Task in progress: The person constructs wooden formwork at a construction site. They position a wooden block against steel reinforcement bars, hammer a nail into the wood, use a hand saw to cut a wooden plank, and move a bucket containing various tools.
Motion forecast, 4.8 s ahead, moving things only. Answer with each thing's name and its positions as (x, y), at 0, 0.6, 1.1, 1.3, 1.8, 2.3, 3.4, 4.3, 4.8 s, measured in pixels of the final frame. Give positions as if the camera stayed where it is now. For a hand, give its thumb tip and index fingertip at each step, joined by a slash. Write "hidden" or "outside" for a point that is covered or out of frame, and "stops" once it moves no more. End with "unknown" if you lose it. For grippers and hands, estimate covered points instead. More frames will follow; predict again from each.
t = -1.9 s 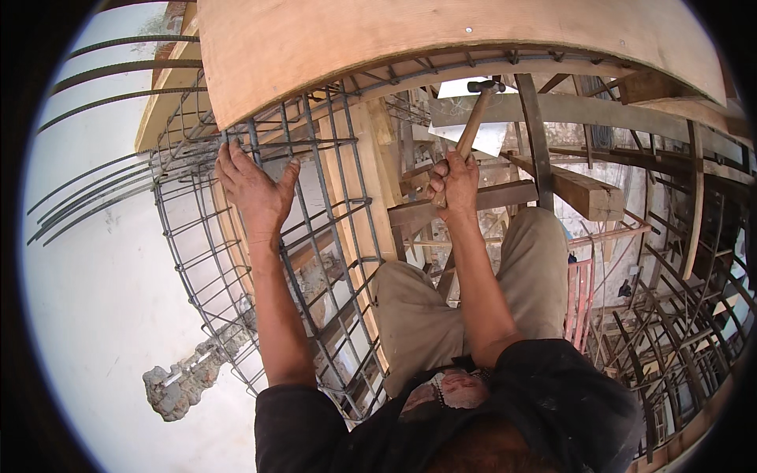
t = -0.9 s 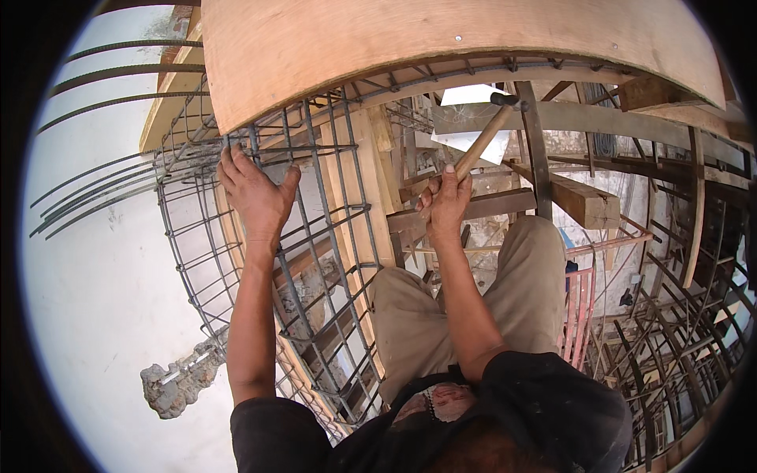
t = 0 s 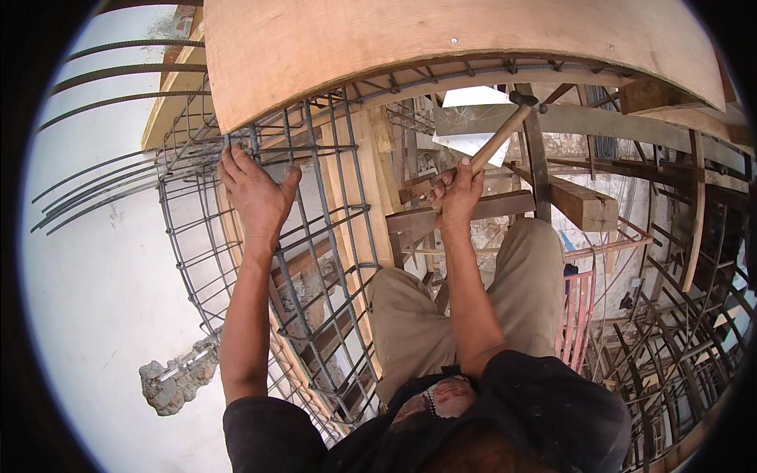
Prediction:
wooden-handled hammer: (488, 150) (409, 155) (442, 145) (410, 150) (448, 175) (446, 178) (419, 184) (421, 184) (448, 159)
left hand: (293, 168)/(238, 143) (300, 160)/(246, 135) (295, 166)/(240, 142) (297, 164)/(242, 140) (303, 149)/(253, 128) (301, 149)/(253, 129) (289, 156)/(240, 135) stops
right hand: (453, 156)/(450, 166) (414, 157)/(414, 167) (425, 155)/(422, 166) (417, 155)/(414, 168) (437, 187)/(439, 193) (441, 182)/(440, 187) (417, 182)/(415, 191) (415, 184)/(413, 193) (434, 167)/(438, 170)

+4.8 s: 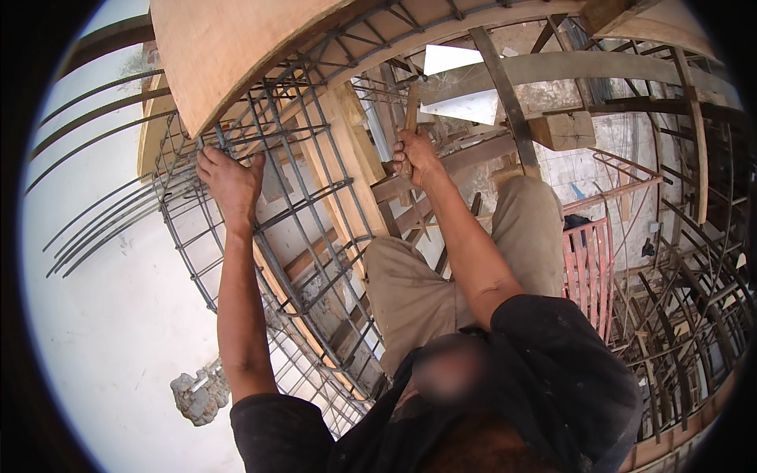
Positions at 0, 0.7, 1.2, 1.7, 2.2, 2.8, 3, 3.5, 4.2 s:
wooden-handled hammer: (410, 122) (430, 129) (410, 135) (440, 123) (457, 112) (498, 95) (390, 148) (400, 154) (513, 97)
right hand: (398, 133)/(403, 135) (418, 147)/(423, 150) (403, 150)/(408, 153) (428, 133)/(434, 138) (444, 129)/(447, 134) (420, 113)/(424, 121) (389, 158)/(394, 164) (394, 152)/(400, 160) (451, 107)/(454, 115)

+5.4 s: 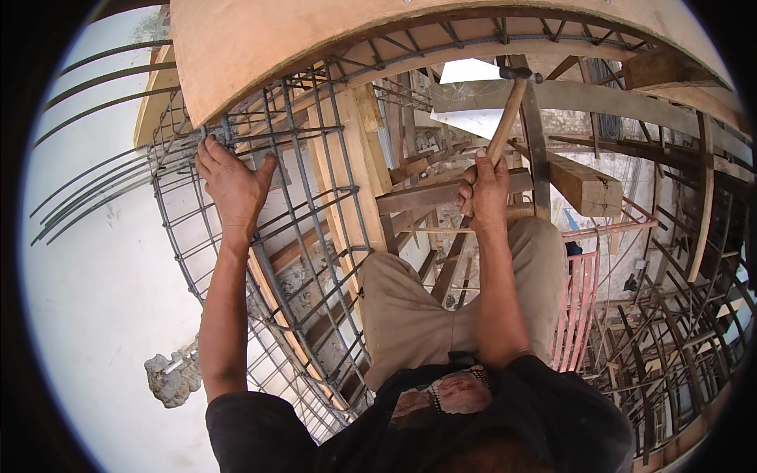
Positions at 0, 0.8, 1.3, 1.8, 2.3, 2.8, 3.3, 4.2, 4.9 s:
wooden-handled hammer: (499, 138) (444, 148) (505, 128) (397, 152) (435, 173) (522, 289) (323, 372) (231, 80) outside
left hand: (266, 156)/(212, 136) (265, 157)/(209, 137) (267, 156)/(211, 136) (272, 148)/(213, 128) (274, 143)/(217, 123) (311, 162)/(270, 128) (354, 380)/(357, 347) (251, 76)/(239, 58) (273, 123)/(213, 95)
right hand: (473, 155)/(474, 162) (432, 160)/(436, 171) (465, 143)/(462, 153) (438, 148)/(435, 161) (425, 189)/(426, 199) (507, 332)/(519, 321) (405, 355)/(421, 322) (514, 293)/(521, 282) (612, 278)/(613, 255)

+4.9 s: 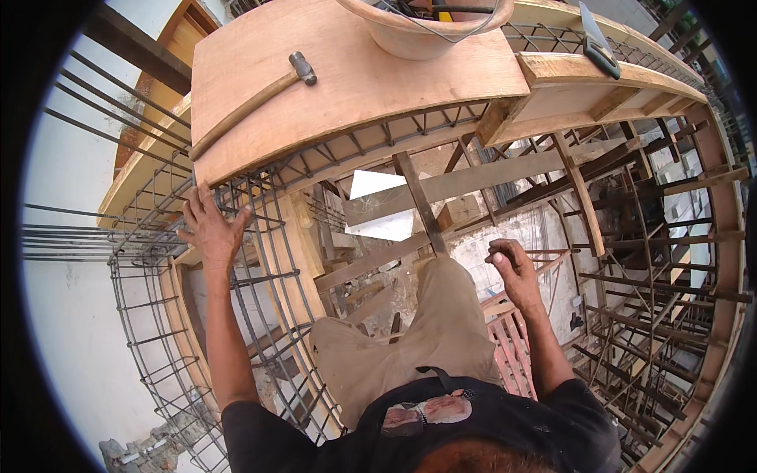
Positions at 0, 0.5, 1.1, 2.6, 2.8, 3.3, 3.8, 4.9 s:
left hand: (244, 208)/(207, 178) (228, 255)/(199, 220) (226, 262)/(197, 233) (225, 250)/(196, 219) (224, 238)/(197, 207) (229, 212)/(200, 187) (234, 238)/(209, 225) (238, 244)/(221, 242)
right hand: (493, 256)/(491, 247) (551, 18)/(549, 19) (586, 52)/(570, 58) (581, 52)/(572, 61) (520, 190)/(517, 194) (440, 340)/(450, 306) (433, 330)/(443, 297) (496, 375)/(495, 370)

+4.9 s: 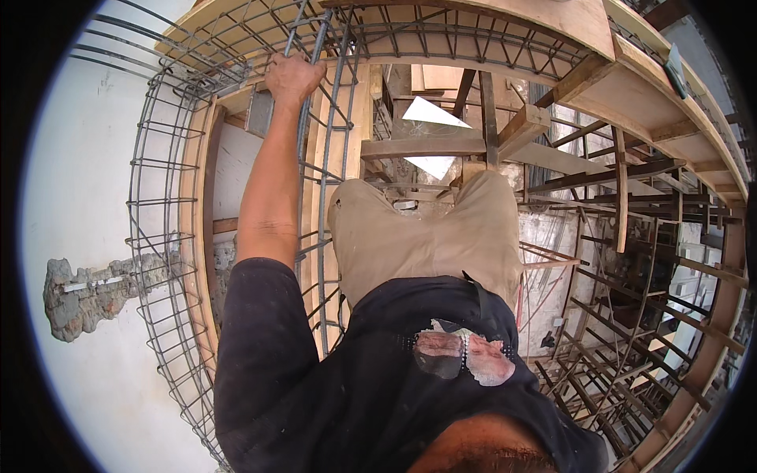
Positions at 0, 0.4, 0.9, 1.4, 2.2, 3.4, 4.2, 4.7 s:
left hand: (318, 65)/(299, 62) (318, 64)/(298, 58) (317, 66)/(297, 60) (322, 89)/(302, 63) unknown
right hand: (491, 319)/(490, 317) (496, 328)/(495, 325) (497, 339)/(493, 335) (458, 209)/(471, 193) (450, 205)/(463, 192) (451, 205)/(462, 196) unknown

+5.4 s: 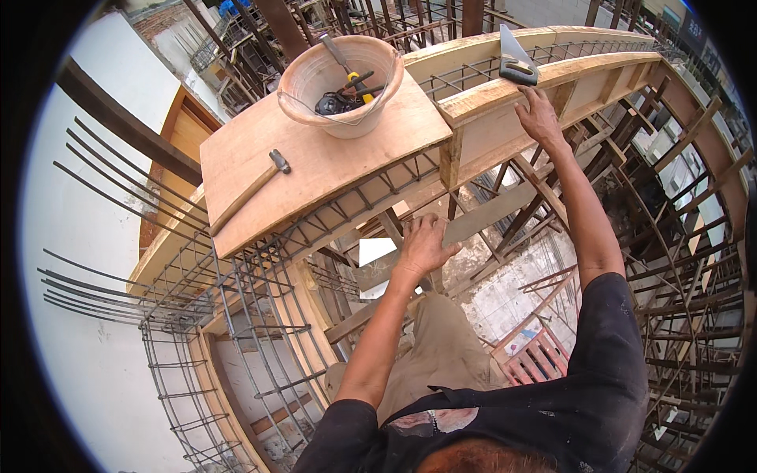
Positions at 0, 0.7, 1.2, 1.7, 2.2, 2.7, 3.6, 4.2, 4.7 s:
hand saw with black and tan handle: (515, 58) (515, 54) (561, 198) (497, 246) (490, 228) stops
left hand: (456, 249)/(442, 224) (464, 247)/(447, 242) (452, 236)/(438, 233) (451, 236)/(439, 238) stops
right hand: (518, 106)/(521, 88) (510, 73)/(526, 69) (591, 260)/(594, 240) (523, 282)/(525, 265) (515, 256)/(518, 243) (514, 255)/(517, 242) (506, 258)/(508, 246) stops

